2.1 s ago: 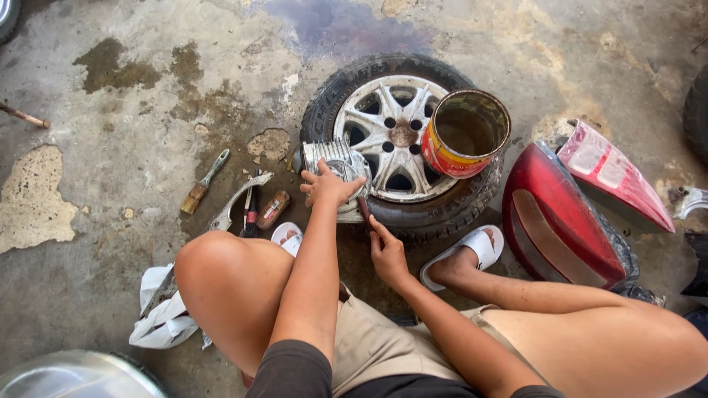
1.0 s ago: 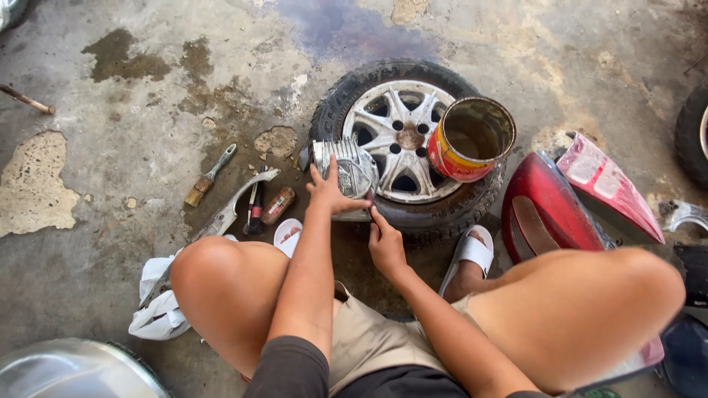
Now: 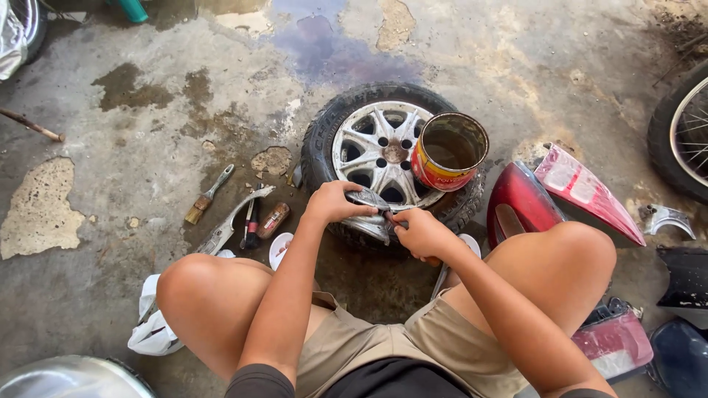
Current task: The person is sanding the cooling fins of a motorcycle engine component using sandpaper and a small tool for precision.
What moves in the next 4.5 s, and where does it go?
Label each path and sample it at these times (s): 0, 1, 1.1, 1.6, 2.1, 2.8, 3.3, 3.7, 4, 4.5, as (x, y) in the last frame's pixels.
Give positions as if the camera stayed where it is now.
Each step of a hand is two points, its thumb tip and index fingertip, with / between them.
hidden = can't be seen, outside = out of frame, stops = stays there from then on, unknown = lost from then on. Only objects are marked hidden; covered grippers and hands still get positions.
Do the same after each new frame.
silver finned engine component: (368, 213) (385, 220) (385, 220) (393, 223) (400, 219) (390, 230) stops
small red-handled sanding tool: (395, 222) (410, 220) (409, 219) (410, 216) (420, 216) (419, 225) (416, 228) stops
left hand: (374, 213)/(361, 190) (387, 208)/(372, 201) (389, 206)/(373, 198) (392, 248)/(397, 203) (389, 221)/(406, 205) (371, 237)/(396, 207) (379, 239)/(393, 207) (379, 237)/(392, 209) (379, 234)/(391, 211) (385, 243)/(394, 212)
right hand: (399, 230)/(397, 222) (424, 225)/(417, 223) (424, 226)/(417, 222) (425, 222)/(418, 217) (437, 225)/(429, 221) (429, 235)/(421, 228) (427, 246)/(418, 236) (420, 243)/(414, 248) (425, 243)/(418, 252) (423, 246)/(420, 255)

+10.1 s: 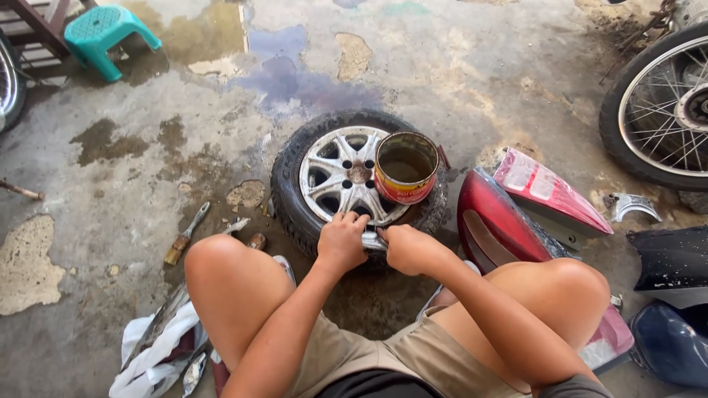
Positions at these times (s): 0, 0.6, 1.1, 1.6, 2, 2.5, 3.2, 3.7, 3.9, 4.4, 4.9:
silver finned engine component: (368, 239) (371, 239) (371, 241) (370, 242) (368, 246) (354, 242) stops
right hand: (391, 244)/(389, 247) (393, 245)/(396, 252) (395, 249)/(399, 255) (390, 241)/(388, 248) (389, 249)/(388, 256) (392, 253)/(389, 263) (395, 255)/(390, 257) (391, 253)/(389, 260) (390, 247)/(391, 255) stops

